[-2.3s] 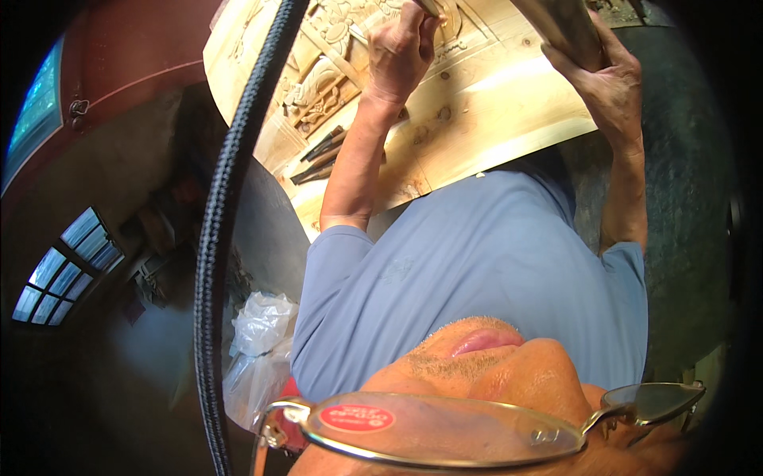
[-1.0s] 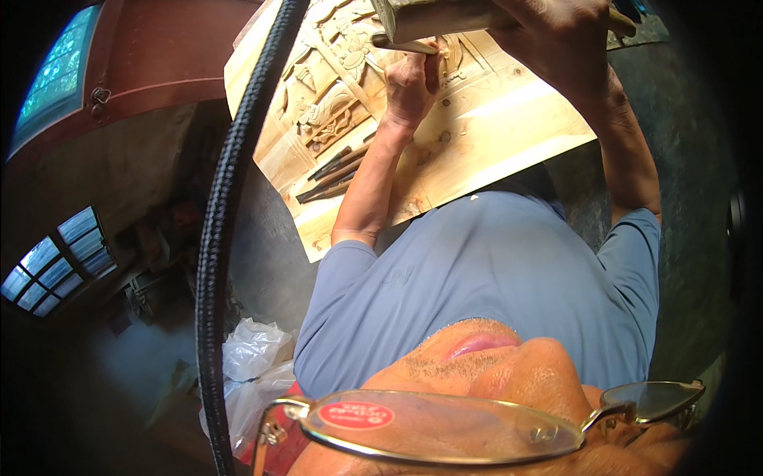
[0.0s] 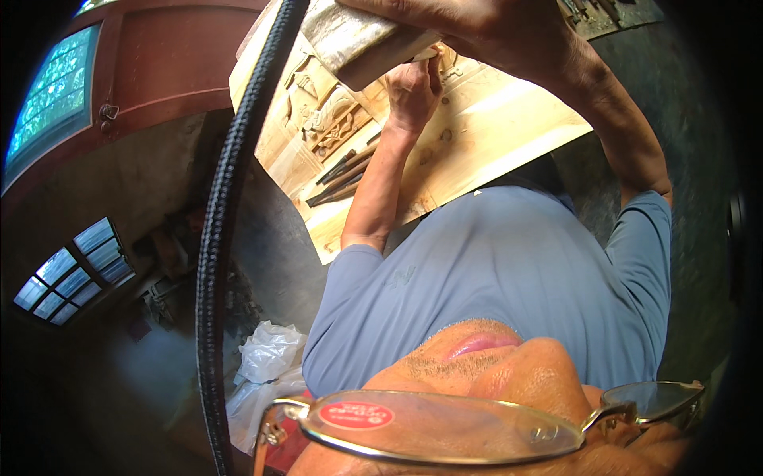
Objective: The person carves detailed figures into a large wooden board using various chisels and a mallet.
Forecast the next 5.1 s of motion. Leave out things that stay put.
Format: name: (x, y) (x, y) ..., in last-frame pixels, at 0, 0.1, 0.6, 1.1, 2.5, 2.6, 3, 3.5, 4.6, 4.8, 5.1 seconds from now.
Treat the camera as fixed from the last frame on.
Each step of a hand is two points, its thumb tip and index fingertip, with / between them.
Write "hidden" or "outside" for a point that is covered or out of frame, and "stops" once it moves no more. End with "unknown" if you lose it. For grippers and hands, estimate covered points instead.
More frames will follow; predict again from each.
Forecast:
wooden mallet: (376, 36) (381, 33) (375, 54) (380, 61) (577, 18) (584, 18) (547, 67) (545, 68) (549, 70) (556, 66) (558, 63)
long wooden-handled chisel: (424, 54) (424, 58) hidden hidden (329, 57) (315, 66) (303, 93) (339, 87) (479, 96) (489, 101) (494, 81)
left hand: (433, 56)/(434, 47) (435, 54)/(437, 47) (435, 56)/(431, 49) (431, 59)/(418, 53) (345, 49)/(331, 35) (331, 59)/(301, 51) (321, 90)/(296, 92) (372, 76)/(353, 74) (474, 84)/(468, 79) (493, 95)/(493, 99) (491, 81)/(486, 77)
right hand: (378, 16)/outside (392, 12)/outside (389, 21)/outside (397, 12)/outside unknown

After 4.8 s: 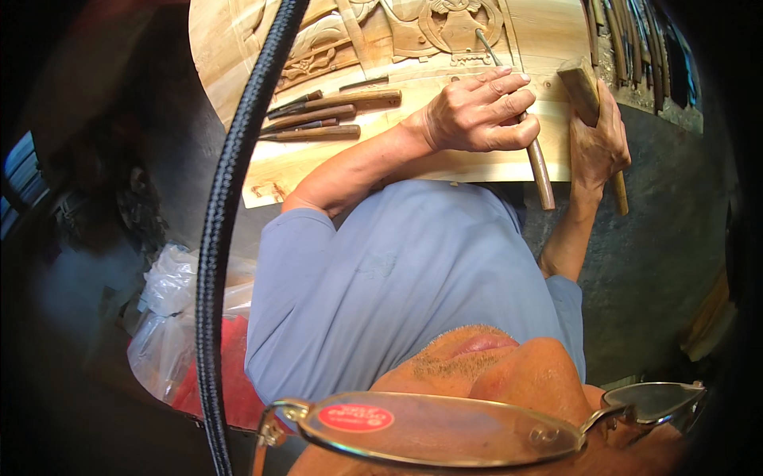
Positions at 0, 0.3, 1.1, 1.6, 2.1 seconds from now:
wooden mallet: (588, 105) (592, 105) (678, 125) (676, 175) (654, 130)
long wooden-handled chisel: (521, 113) (544, 105) (528, 49) (380, 49) (323, 62)
left hand: (526, 108)/(529, 116) (537, 99)/(541, 99) (532, 57)/(529, 39) (426, 48)/(409, 36) (367, 47)/(365, 41)

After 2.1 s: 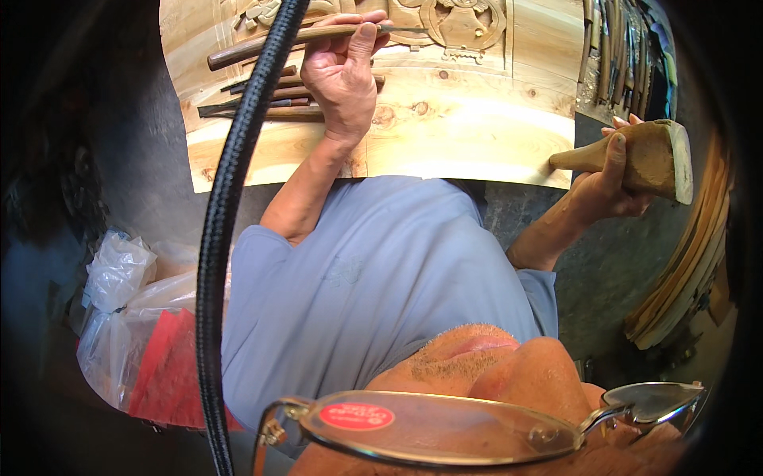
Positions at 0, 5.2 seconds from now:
wooden mallet: (634, 159) outside
long wooden-handled chisel: (314, 35) (362, 37)
right hand: (618, 130)/(653, 137) outside

